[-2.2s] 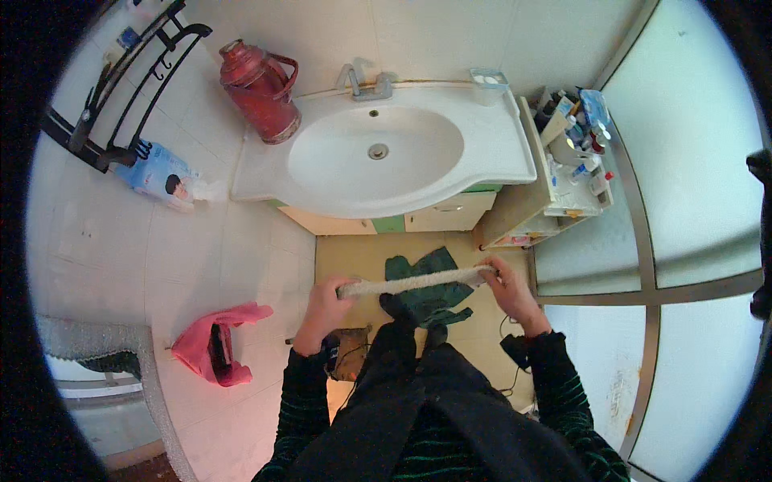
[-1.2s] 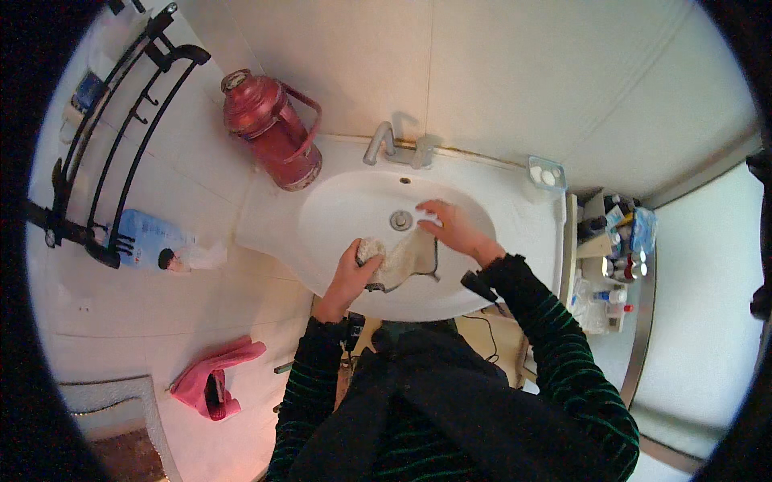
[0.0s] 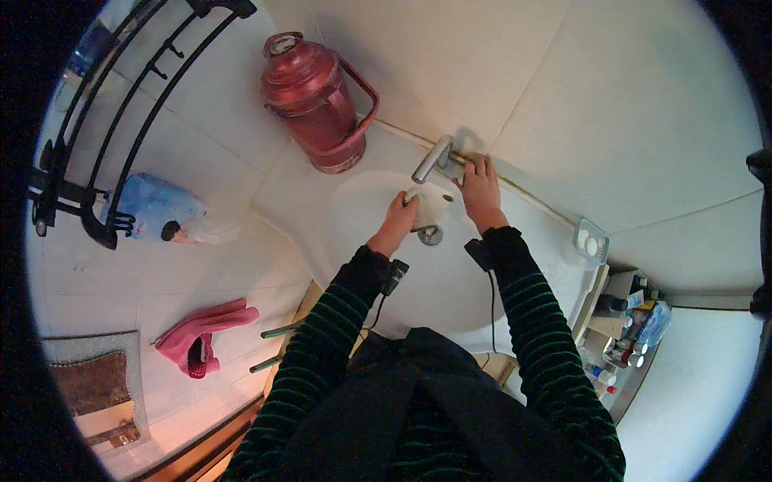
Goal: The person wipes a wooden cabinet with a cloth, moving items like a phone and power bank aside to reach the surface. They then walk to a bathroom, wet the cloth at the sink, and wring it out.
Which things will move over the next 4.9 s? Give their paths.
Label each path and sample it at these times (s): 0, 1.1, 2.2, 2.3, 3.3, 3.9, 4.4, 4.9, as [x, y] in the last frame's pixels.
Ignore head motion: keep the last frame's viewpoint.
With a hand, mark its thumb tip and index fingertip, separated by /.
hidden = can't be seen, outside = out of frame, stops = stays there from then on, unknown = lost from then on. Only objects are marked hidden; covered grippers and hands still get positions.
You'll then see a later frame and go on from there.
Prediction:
beige cloth with dark trim: [421, 211] [400, 197] [416, 199] [410, 199] [393, 234] [369, 251] [366, 253] [407, 247]
white soap bar: [592, 246] [592, 246] [592, 246] [592, 246] [592, 246] [594, 245] [595, 245] [480, 246]
left hand: [418, 197]/[412, 193] [403, 197]/[405, 194] [413, 208]/[413, 198] [408, 205]/[410, 196] [396, 191]/[390, 212] [367, 232]/[377, 234] [369, 235]/[373, 234] [397, 220]/[423, 221]
right hand: [455, 180]/[470, 168] [409, 198]/[395, 192] [422, 193]/[393, 199] [420, 195]/[392, 198] [490, 257]/[502, 233] [578, 247]/[585, 237] [585, 238]/[589, 234] [467, 234]/[462, 219]

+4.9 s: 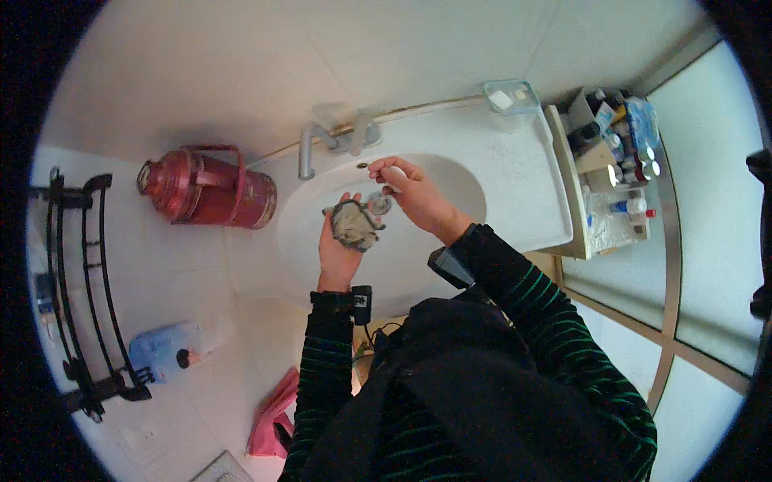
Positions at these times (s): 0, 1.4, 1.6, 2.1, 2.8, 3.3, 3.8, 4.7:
beige cloth with dark trim: [353, 224] [356, 227] [349, 228] [347, 231] [334, 246] [336, 248] [333, 246] [324, 252]
left hand: [328, 211]/[349, 194] [318, 233]/[339, 231] [321, 236]/[332, 231] [314, 238]/[335, 215] [311, 248]/[329, 225] [300, 254]/[319, 230] [289, 263]/[311, 236] [318, 258]/[329, 235]
right hand: [380, 176]/[369, 168] [371, 195]/[370, 201] [352, 214]/[350, 219] [325, 246]/[311, 235] [322, 246]/[313, 221] [323, 259]/[310, 240] [313, 268]/[299, 255] [317, 262]/[296, 247]

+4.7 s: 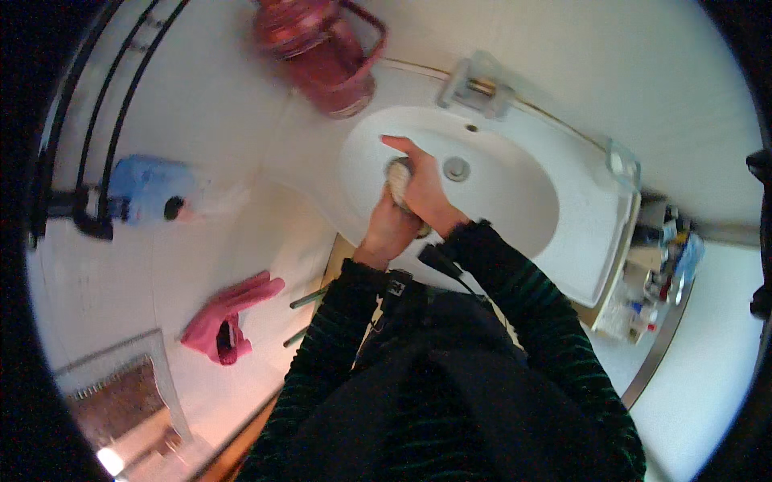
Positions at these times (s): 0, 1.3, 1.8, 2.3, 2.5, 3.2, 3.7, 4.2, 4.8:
beige cloth with dark trim: [399, 183] hidden [414, 220] [400, 192] [422, 188] [369, 200] hidden hidden [378, 224]
left hand: [388, 185]/[408, 169] [357, 186]/[384, 161] [392, 194]/[409, 179] [391, 199]/[419, 181] [397, 201]/[416, 193] [364, 197]/[357, 174] [361, 206]/[352, 185] [404, 202]/[395, 185] [380, 191]/[379, 196]
right hand: [390, 189]/[377, 161] [354, 200]/[340, 187] [356, 203]/[342, 194] [393, 170]/[383, 164] [422, 157]/[414, 154] [360, 208]/[349, 188] [357, 218]/[346, 199] [393, 210]/[378, 199] [390, 205]/[375, 204]

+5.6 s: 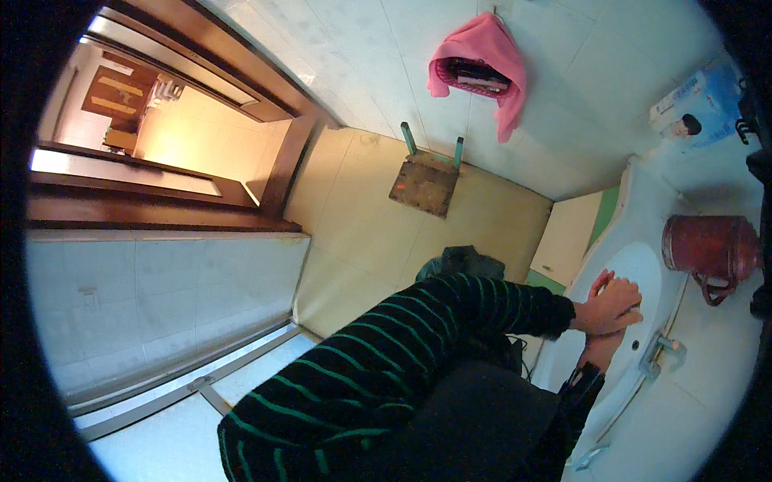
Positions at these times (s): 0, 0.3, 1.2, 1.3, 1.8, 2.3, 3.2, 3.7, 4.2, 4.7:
beige cloth with dark trim: [614, 309] [616, 316] [633, 327] [632, 323] [613, 322] [622, 310] [617, 301] [614, 297] [624, 328] [588, 380]
left hand: [634, 313]/[628, 304] [634, 307]/[633, 301] [633, 323]/[637, 314] [632, 319]/[637, 310] [640, 302]/[631, 306] [625, 302]/[621, 300] [622, 311]/[616, 301] [616, 332]/[630, 329] [620, 331]/[629, 319] [614, 376]/[612, 377]
right hand: [614, 305]/[613, 289] [608, 305]/[607, 293] [613, 303]/[616, 291] [616, 303]/[621, 290] [594, 310]/[606, 298] [584, 313]/[608, 305] [599, 305]/[611, 291] [606, 304]/[609, 286] [622, 316]/[615, 299] [589, 381]/[588, 366]

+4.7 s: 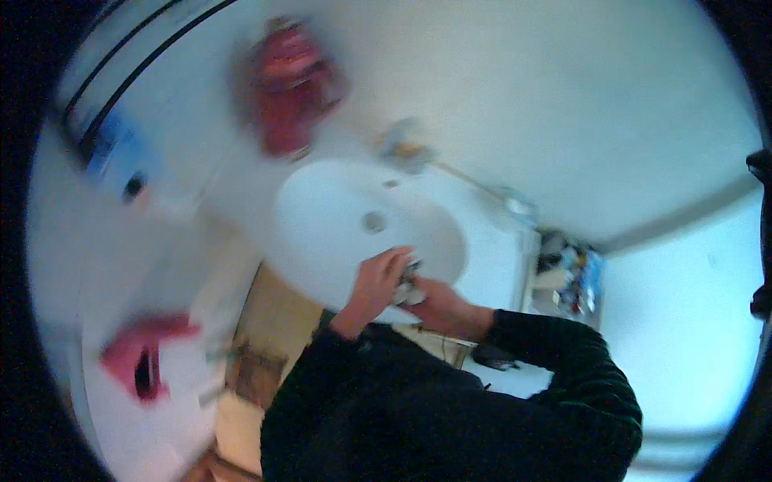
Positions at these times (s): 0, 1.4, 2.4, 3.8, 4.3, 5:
beige cloth with dark trim: [408, 283] [327, 257] [396, 226] hidden [384, 226] hidden
left hand: [403, 255]/[408, 249] [311, 243]/[328, 236] [386, 197]/[376, 188] [372, 191]/[368, 184] [361, 198]/[374, 187] [366, 200]/[379, 199]
right hand: [410, 280]/[394, 279] [526, 213]/[528, 207] [387, 209]/[371, 209] [375, 204]/[362, 203] [376, 202]/[365, 192] [372, 202]/[362, 187]

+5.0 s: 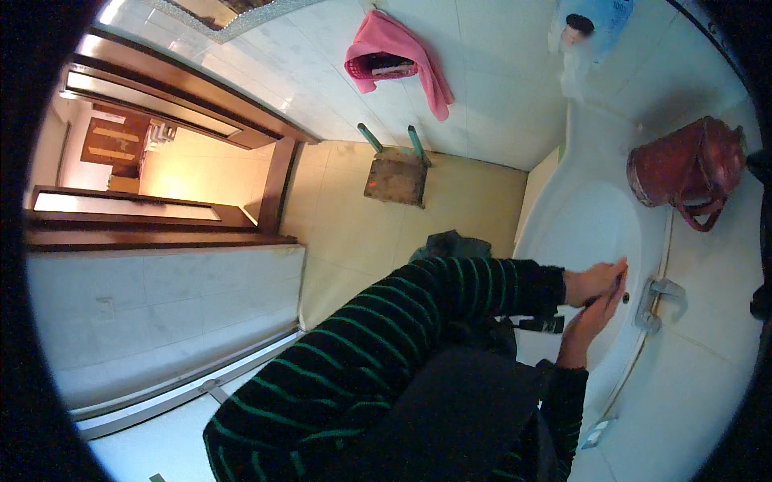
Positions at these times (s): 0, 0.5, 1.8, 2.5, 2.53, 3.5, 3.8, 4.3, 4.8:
beige cloth with dark trim: hidden hidden hidden [614, 295] [614, 294] [590, 312] [591, 316] [603, 309] [616, 301]
left hand: [621, 275]/[621, 288] [619, 270]/[626, 264] [626, 305]/[616, 301] [617, 315]/[608, 309] [617, 317]/[608, 310] [627, 308]/[613, 300] [622, 308]/[609, 301] [619, 296]/[618, 287] [614, 317]/[616, 303]
right hand: [622, 284]/[632, 269] [615, 285]/[615, 271] [582, 294]/[599, 281] [597, 297]/[598, 285] [595, 297]/[597, 285] [593, 298]/[596, 290] [587, 298]/[593, 291] [582, 298]/[595, 288] [608, 297]/[602, 288]

